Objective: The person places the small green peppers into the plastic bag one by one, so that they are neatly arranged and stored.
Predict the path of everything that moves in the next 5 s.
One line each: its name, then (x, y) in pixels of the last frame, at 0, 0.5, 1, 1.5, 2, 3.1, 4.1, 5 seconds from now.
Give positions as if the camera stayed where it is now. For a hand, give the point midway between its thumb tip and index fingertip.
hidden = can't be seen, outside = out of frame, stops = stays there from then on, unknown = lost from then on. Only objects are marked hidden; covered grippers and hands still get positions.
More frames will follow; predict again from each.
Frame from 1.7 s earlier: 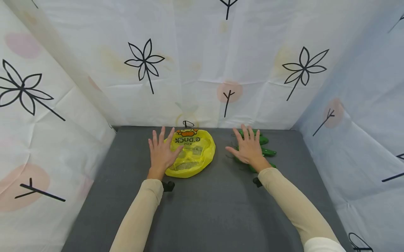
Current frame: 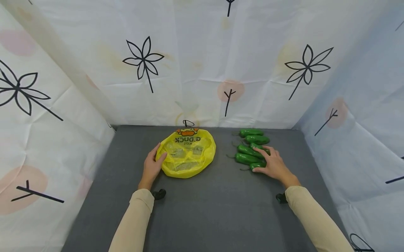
small green pepper: (261, 167) (261, 167) (261, 167) (261, 167) (259, 161) (249, 143) (230, 135) (216, 131)
right hand: (254, 160) (259, 164) (261, 167) (262, 167) (259, 162) (249, 143) (231, 135) (217, 131)

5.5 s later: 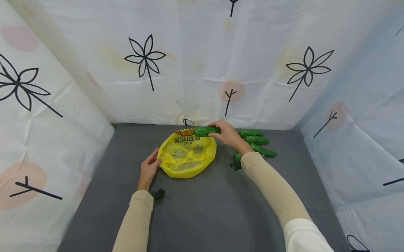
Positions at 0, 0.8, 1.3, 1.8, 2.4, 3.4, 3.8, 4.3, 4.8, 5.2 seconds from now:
small green pepper: (207, 132) (193, 130) (191, 132) (185, 136) (187, 140) stops
right hand: (207, 131) (194, 129) (191, 132) (186, 135) (189, 139) (188, 139) (188, 139) (188, 135) (191, 133) (194, 132)

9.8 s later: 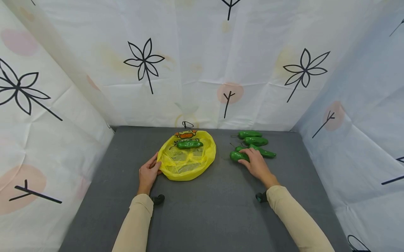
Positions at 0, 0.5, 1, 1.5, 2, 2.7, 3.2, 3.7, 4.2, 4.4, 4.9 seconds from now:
small green pepper: (242, 157) (240, 150) (234, 146) (224, 143) (216, 140) (206, 137) (199, 139) (193, 142) (188, 143) (187, 143) (184, 146)
right hand: (238, 157) (236, 151) (230, 145) (221, 143) (212, 139) (203, 136) (195, 138) (190, 140) (186, 141) (184, 142) (181, 146)

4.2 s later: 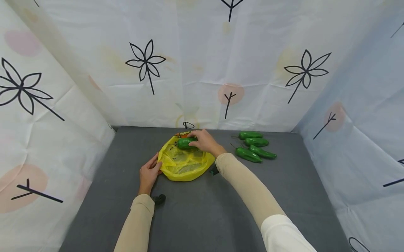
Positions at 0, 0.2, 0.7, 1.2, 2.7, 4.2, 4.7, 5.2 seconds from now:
small green pepper: (189, 143) (187, 144) (185, 147) (185, 149) stops
right hand: (186, 141) (185, 142) (182, 146) (182, 148) (188, 133) unknown

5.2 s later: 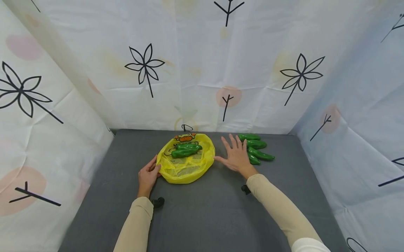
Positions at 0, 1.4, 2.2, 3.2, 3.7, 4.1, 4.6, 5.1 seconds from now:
small green pepper: (248, 157) (248, 157) (245, 156) (240, 155) (236, 151) (231, 149) (226, 147) (219, 145)
right hand: (218, 148) (240, 154) (241, 155) (238, 153) (233, 149) (229, 147) (224, 146) (218, 144)

